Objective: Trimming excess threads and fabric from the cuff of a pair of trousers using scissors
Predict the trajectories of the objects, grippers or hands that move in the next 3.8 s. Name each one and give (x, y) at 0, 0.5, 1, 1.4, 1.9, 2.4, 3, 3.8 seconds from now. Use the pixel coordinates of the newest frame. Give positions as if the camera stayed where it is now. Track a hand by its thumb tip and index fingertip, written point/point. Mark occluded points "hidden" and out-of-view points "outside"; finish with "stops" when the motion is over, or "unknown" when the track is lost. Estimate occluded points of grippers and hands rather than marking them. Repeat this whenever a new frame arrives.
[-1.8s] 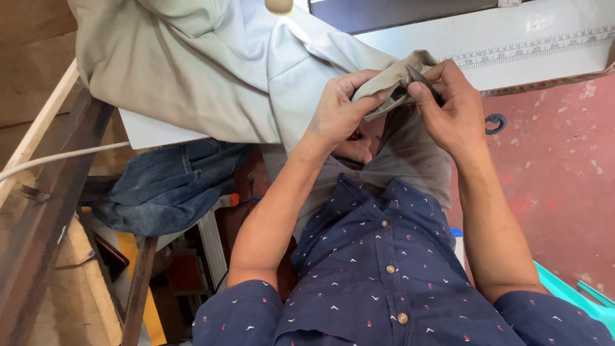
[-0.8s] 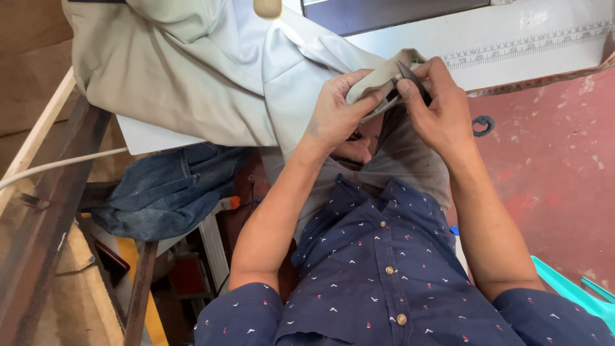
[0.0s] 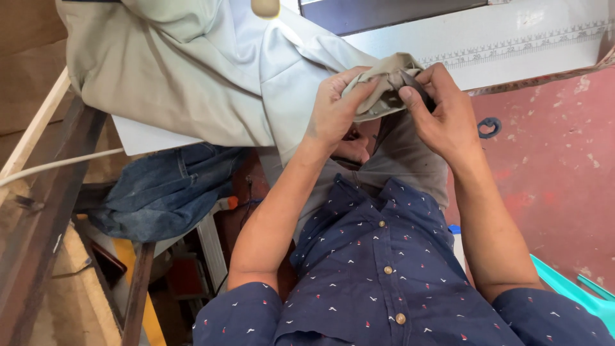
small dark thread snips: (416, 88) (418, 88) (417, 86) (417, 90) (416, 88) (413, 84) (421, 93) (456, 42)
left hand: (375, 77)/(386, 85) (375, 81)/(386, 80) (387, 83)/(387, 85) (392, 86)/(385, 83) (388, 89)/(385, 86) (384, 89)/(385, 81) (380, 85)/(380, 79) (369, 88)/(372, 89)
right hand: (406, 90)/(419, 95) (406, 88)/(423, 96) (405, 87)/(420, 94) (405, 88)/(411, 92) (405, 86)/(409, 89) (402, 84)/(417, 92) (398, 99)/(424, 85) (433, 44)/(423, 46)

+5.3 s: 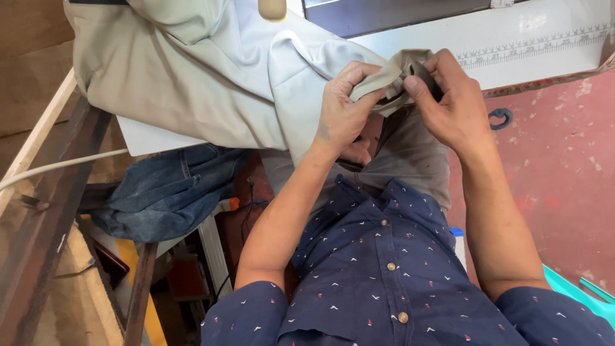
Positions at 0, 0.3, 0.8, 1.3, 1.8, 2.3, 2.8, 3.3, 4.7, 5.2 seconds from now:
beige trousers: (244, 77) (243, 76) (243, 75) (243, 75) (243, 74) (243, 74) (243, 74) (242, 73) (235, 70) (228, 77)
small dark thread snips: (426, 80) (420, 80) (424, 81) (420, 81) (414, 83) (417, 85) (419, 81) (406, 82) outside hidden
left hand: (386, 87)/(389, 78) (390, 79)/(384, 78) (389, 85)/(390, 81) (388, 87)/(393, 78) (385, 87)/(375, 89) (382, 91)/(386, 86) (374, 94)/(380, 85) (372, 85)/(375, 77) (363, 73)/(365, 59) (358, 83)/(366, 66)
right hand: (409, 80)/(431, 85) (405, 79)/(420, 83) (408, 79)/(424, 81) (406, 81)/(422, 84) (398, 82)/(415, 87) (404, 86)/(418, 86) (405, 82)/(419, 83) (393, 84)/(408, 86) (442, 6)/outside (373, 70)/(371, 75)

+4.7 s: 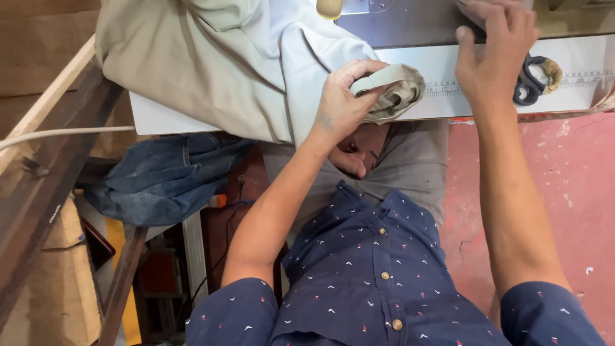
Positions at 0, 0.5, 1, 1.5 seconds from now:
left hand: (387, 84)/(391, 71) (380, 92)/(391, 77) (380, 93)/(389, 80) (375, 92)/(390, 80)
right hand: (466, 34)/(471, 9) (398, 82)/(396, 86) (402, 91)/(403, 95) (405, 84)/(400, 83)

